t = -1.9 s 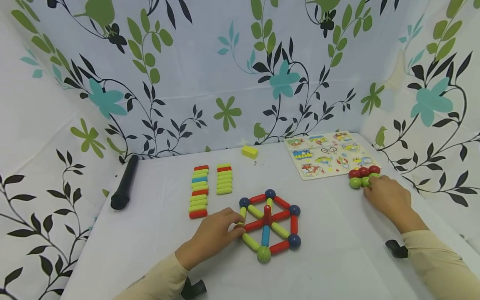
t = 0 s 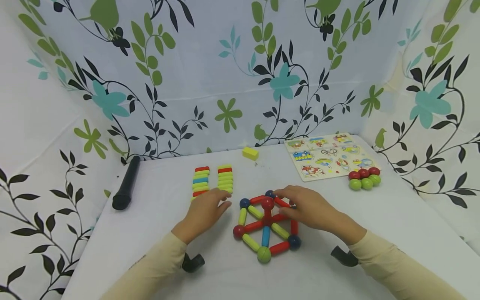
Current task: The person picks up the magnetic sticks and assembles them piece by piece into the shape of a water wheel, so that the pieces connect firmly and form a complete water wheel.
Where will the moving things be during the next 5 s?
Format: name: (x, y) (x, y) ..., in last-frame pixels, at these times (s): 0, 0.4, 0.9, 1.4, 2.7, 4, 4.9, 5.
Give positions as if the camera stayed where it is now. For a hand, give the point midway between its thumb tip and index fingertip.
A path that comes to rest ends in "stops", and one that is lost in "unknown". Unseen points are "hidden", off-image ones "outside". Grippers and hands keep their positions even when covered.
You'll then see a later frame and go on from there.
lime green magnetic stick: (227, 192) (227, 193) (228, 193) (244, 195) stops
lime green magnetic stick: (225, 187) (225, 187) (225, 187) hidden (229, 192) (256, 197) stops
green magnetic ball: (355, 184) (355, 184) (355, 184) (355, 184) (355, 184) (355, 184) (289, 168) (266, 171)
left hand: (229, 204) (223, 196) (226, 196) (240, 194) (226, 192) (248, 201) (237, 231) (238, 231)
right hand: (273, 206) (291, 219) (292, 216) (291, 216) (292, 216) (307, 198) (284, 168) (263, 170)

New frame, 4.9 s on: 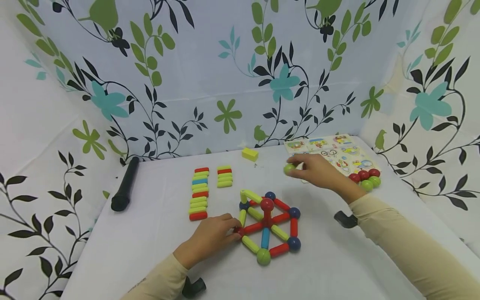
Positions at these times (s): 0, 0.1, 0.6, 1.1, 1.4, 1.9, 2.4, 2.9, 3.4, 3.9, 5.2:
green magnetic ball: (289, 169) (266, 172) (241, 186) stops
lime green magnetic stick: (224, 184) (224, 184) (224, 184) (224, 184) (224, 184) (224, 184) (221, 186) (245, 169) (266, 187) (265, 188) (249, 195)
right hand: (284, 170) (263, 172) (235, 186) (238, 180) (241, 175) (224, 185) (221, 188) (243, 173) (265, 189) (265, 190) (241, 171)

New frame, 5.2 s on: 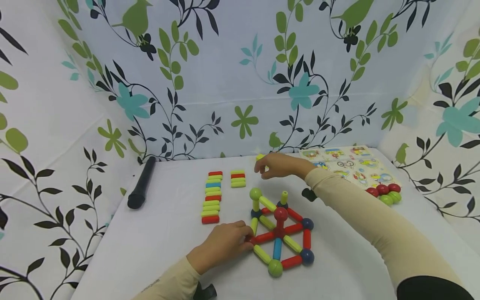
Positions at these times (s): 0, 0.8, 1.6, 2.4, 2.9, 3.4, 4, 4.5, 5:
hexagonal magnetic wheel assembly: (279, 235) (267, 244) stops
lime green magnetic stick: (238, 185) (236, 187) (274, 196) (270, 207) stops
red magnetic ball: (372, 193) (372, 193) (372, 193) (372, 193) (372, 192) (367, 188) (280, 189) (273, 194) (272, 194)
left hand: (248, 244) (236, 256) stops
right hand: (255, 176) (239, 189) (270, 198) (284, 183) (361, 187) (355, 189) (275, 189) (268, 194) (267, 194)

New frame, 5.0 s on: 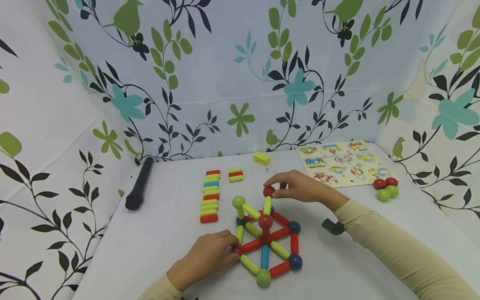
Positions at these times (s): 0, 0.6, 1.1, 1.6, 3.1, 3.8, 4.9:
lime green magnetic stick: (235, 178) (235, 178) (238, 178) (238, 178) (257, 195) stops
left hand: (235, 252) (232, 247) (231, 179) (231, 181) (250, 197) (232, 228) (235, 253)
right hand: (264, 192) (279, 196) (292, 211) (297, 236) (295, 239) (312, 214) (234, 176)

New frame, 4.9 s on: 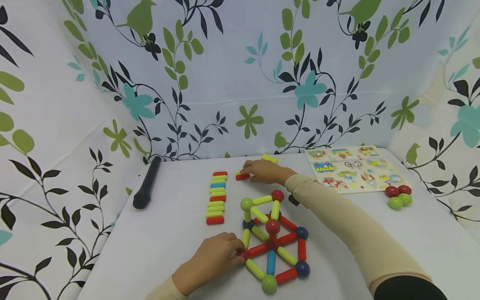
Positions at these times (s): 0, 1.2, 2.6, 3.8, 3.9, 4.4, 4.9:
red magnetic stick: (242, 177) (285, 174) (304, 224) stops
lime green magnetic stick: (239, 172) (239, 172) (239, 172) (242, 172) (243, 172) (253, 166) (292, 201)
right hand: (242, 178) (279, 179) (298, 226) (238, 176) (239, 175) (250, 168) (286, 204)

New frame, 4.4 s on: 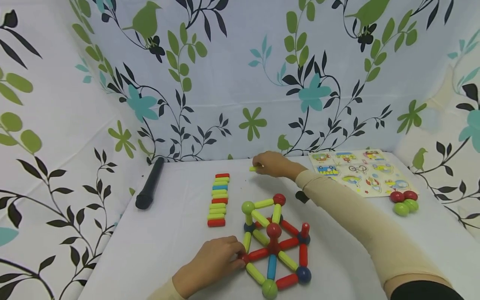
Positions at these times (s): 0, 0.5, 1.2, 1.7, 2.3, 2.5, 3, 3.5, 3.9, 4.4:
lime green magnetic stick: (255, 168) (294, 205) (291, 225) stops
green magnetic ball: (401, 209) (401, 209) (401, 209) (401, 207) (397, 207) (391, 207) (322, 215) (310, 221) stops
right hand: (252, 171) (288, 208) (293, 222) (397, 208) (389, 207) (380, 207) (319, 215) (305, 221) stops

